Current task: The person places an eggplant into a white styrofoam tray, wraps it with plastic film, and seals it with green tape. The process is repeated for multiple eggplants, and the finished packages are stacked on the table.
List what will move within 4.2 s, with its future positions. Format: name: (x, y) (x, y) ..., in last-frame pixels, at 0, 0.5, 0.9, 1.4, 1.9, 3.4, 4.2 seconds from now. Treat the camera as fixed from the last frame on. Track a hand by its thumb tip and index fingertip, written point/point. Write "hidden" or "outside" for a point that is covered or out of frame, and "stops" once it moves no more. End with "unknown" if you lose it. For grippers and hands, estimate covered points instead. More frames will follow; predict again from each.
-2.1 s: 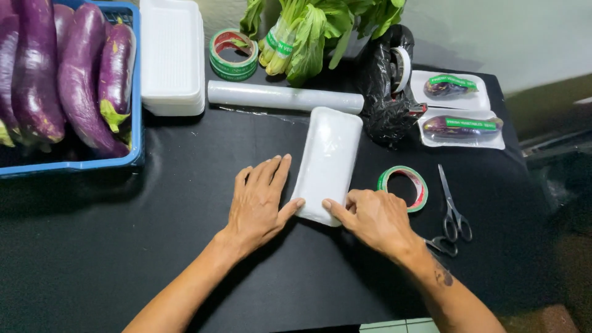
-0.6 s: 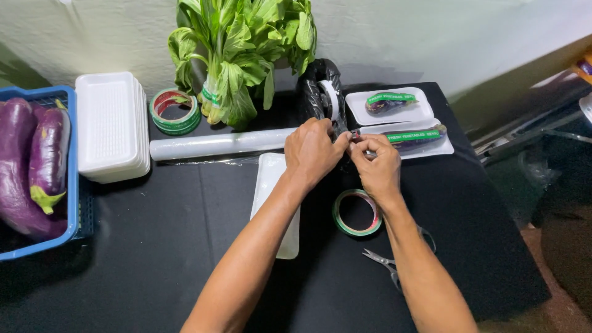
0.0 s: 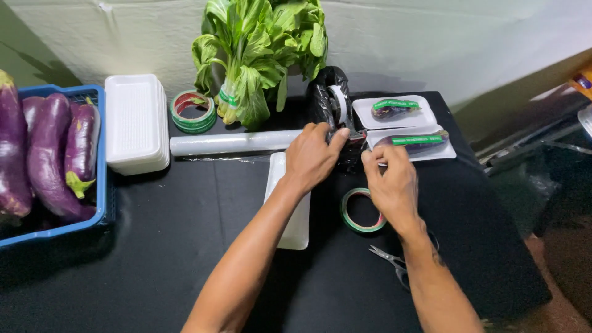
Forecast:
film-wrapped white foam tray with eggplant: (288, 202) (290, 209) (274, 218) (277, 216) (276, 217) (278, 232) (279, 220)
left hand: (345, 133)/(330, 134) (270, 219)/(269, 203) (261, 228)/(258, 208) (261, 234)/(256, 213) (268, 274)/(258, 219) (289, 225)/(285, 197) (362, 132)/(343, 139)
right hand: (366, 152)/(372, 160) (310, 231)/(314, 213) (293, 260)/(300, 259) (269, 258)/(272, 259) (276, 259)/(277, 259) (370, 122)/(361, 127) (355, 142)/(362, 149)

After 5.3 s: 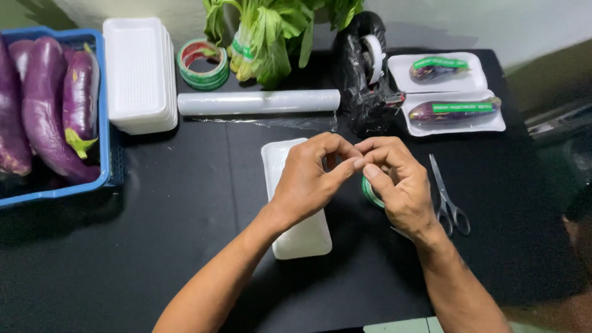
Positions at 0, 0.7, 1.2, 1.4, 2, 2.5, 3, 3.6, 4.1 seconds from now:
left hand: (361, 162)/(359, 157) (311, 175)/(316, 177) (321, 204)/(324, 180) (319, 201)/(324, 182) (310, 198)/(324, 185) (310, 196)/(322, 185) (379, 124)/(370, 90) (385, 123)/(381, 104) (399, 107)/(378, 107)
right hand: (365, 164)/(357, 163) (326, 178)/(322, 182) (311, 259)/(319, 251) (306, 253)/(314, 244) (303, 241)/(316, 241) (312, 205)/(317, 186) (404, 84)/(397, 90) (402, 112)/(401, 120) (395, 118)/(398, 127)

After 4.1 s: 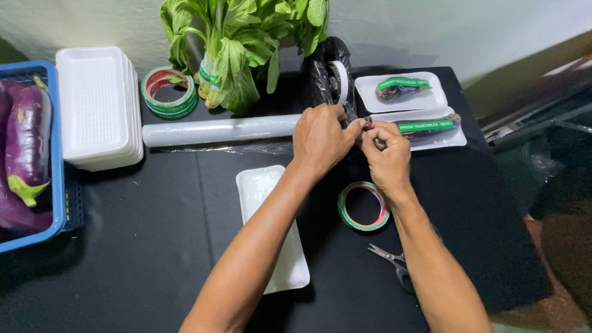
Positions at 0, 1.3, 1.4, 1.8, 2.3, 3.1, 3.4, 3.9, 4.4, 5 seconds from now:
film-wrapped white foam tray with eggplant: (273, 229) (273, 229) (273, 229) (262, 215) (261, 214) (263, 214) (263, 217) (268, 214) (270, 223) (283, 235)
left hand: (361, 123)/(343, 123) (297, 191)/(300, 195) (277, 189)/(277, 166) (299, 219)/(299, 192) (289, 208)/(301, 196) (281, 205)/(297, 181) (282, 206)/(295, 178) (282, 207)/(292, 180) (278, 207)/(290, 179) (270, 201)/(281, 176)
right hand: (359, 132)/(362, 141) (307, 198)/(308, 199) (318, 187)/(319, 188) (301, 272)/(305, 267) (283, 262)/(296, 257) (290, 253)/(297, 220) (305, 236)/(299, 229) (299, 262)/(306, 262) (281, 291)/(284, 262) (304, 276)/(301, 243)

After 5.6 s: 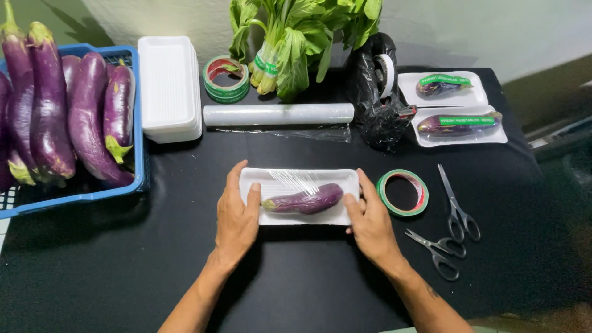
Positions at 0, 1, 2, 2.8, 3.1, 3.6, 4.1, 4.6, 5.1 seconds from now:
film-wrapped white foam tray with eggplant: (299, 197) (290, 212) stops
green printed tape roll: (402, 193) (374, 179) (326, 175) (317, 168) stops
left hand: (254, 184)/(245, 163) (316, 224)/(291, 169) (334, 219)/(316, 125) (321, 206)/(304, 122) (320, 205)/(304, 124) (321, 204)/(300, 121) (316, 204)/(299, 119) stops
right hand: (350, 199)/(359, 176) (377, 203)/(375, 192) (335, 212)/(325, 199) (341, 193)/(345, 180) (339, 194)/(349, 193) (335, 192)/(343, 177) (336, 192)/(344, 173) (335, 193)/(343, 183) (333, 194)/(343, 180)

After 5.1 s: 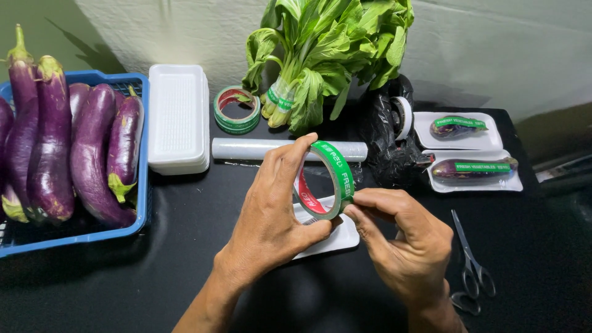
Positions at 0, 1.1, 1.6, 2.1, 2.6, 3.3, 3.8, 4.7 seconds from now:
green printed tape roll: (325, 180) (335, 193) (332, 190) (334, 194) (329, 194) (333, 196) (331, 195) (343, 216)
left hand: (324, 222)/(315, 136) (333, 235)/(330, 148) (341, 232)/(321, 147) (346, 238)/(326, 155) (346, 223)/(326, 151) (349, 230)/(332, 158) (348, 226)/(328, 157) (351, 260)/(355, 180)
right hand: (345, 212)/(356, 198) (368, 217)/(371, 220) (359, 208)/(370, 205) (367, 214)/(379, 204) (353, 210)/(356, 186) (358, 209)/(360, 187) (360, 199)/(360, 193) (386, 214)/(391, 214)

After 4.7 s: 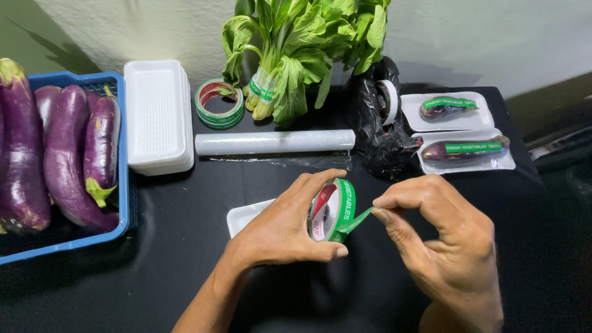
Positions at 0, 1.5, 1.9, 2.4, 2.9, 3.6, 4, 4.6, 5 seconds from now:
green printed tape roll: (332, 211) (342, 205) (341, 198) (359, 228) (383, 267) (385, 312) (375, 281) (383, 317) (382, 311)
left hand: (343, 255)/(344, 172) (353, 240)/(340, 171) (349, 223)/(336, 171) (374, 235)/(355, 200) (395, 287)/(394, 212) outside/(446, 257) (396, 315)/(414, 217) outside/(434, 254) outside/(433, 251)
right hand: (374, 207)/(379, 207) (406, 217)/(412, 215) (463, 281)/(457, 275) (492, 298)/(494, 294) (525, 282)/(526, 265) (417, 207)/(420, 204) (390, 185)/(385, 183) (422, 193)/(426, 199) (409, 188)/(410, 192)

